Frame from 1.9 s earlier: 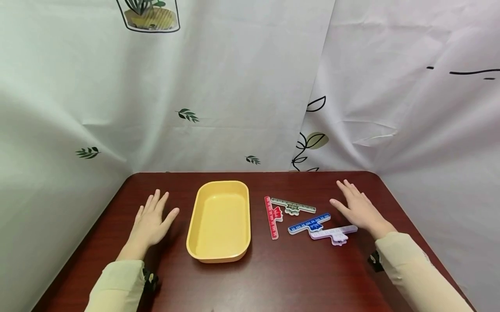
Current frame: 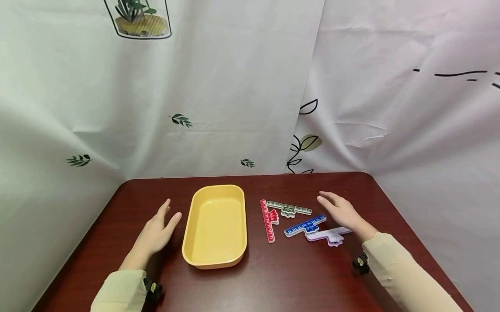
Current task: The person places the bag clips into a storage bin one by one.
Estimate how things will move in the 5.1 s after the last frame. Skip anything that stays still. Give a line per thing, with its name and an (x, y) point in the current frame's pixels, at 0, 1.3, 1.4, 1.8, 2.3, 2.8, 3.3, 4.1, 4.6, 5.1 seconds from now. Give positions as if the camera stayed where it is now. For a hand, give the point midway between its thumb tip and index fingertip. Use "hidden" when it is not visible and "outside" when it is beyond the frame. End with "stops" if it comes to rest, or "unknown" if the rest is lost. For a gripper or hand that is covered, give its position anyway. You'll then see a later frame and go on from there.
right hand: (318, 196) (298, 200) (297, 201) (294, 203) (288, 205) (284, 209) (282, 211) (276, 218) (272, 221) (272, 223)

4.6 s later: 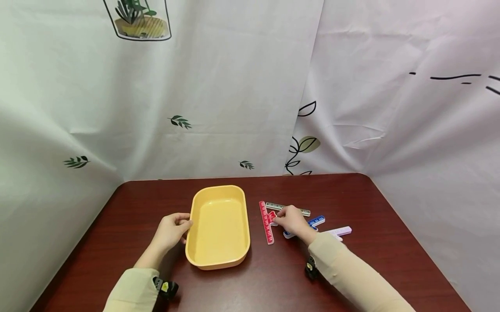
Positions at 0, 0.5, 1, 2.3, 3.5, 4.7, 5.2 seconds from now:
red bag clip: (267, 221) (267, 222) (268, 222) (267, 221) (264, 218) (256, 216) (252, 216)
right hand: (271, 223) (271, 225) (271, 223) (271, 219) (269, 215) (260, 211) (256, 212)

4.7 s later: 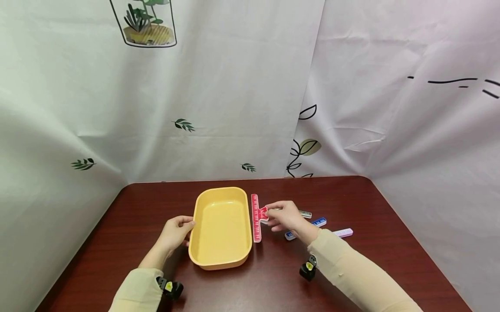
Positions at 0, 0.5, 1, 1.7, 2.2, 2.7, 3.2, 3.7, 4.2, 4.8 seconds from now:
red bag clip: (258, 217) (254, 217) (249, 217) (243, 218) (239, 218) (233, 222) (229, 224) (224, 224) (220, 225) (217, 225)
right hand: (262, 212) (258, 213) (252, 214) (247, 214) (242, 216) (236, 218) (231, 220) (227, 221) (223, 223) (219, 224)

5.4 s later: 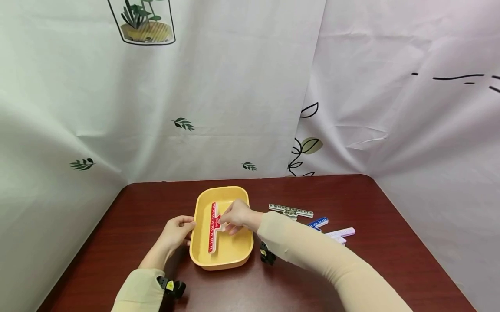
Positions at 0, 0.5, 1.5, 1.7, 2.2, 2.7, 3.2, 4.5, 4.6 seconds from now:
right hand: (215, 225) (213, 224) (208, 225) (207, 224) (206, 224) (205, 221) (206, 225) (208, 221) (207, 221)

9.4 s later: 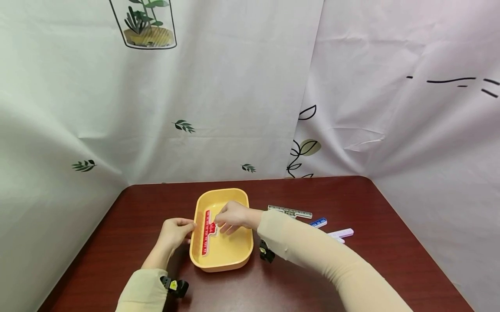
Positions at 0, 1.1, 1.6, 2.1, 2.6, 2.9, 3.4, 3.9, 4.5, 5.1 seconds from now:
right hand: (210, 225) (216, 224) (218, 221) (223, 220) (227, 217) (230, 216) (235, 215) (238, 213) (242, 213) (248, 212)

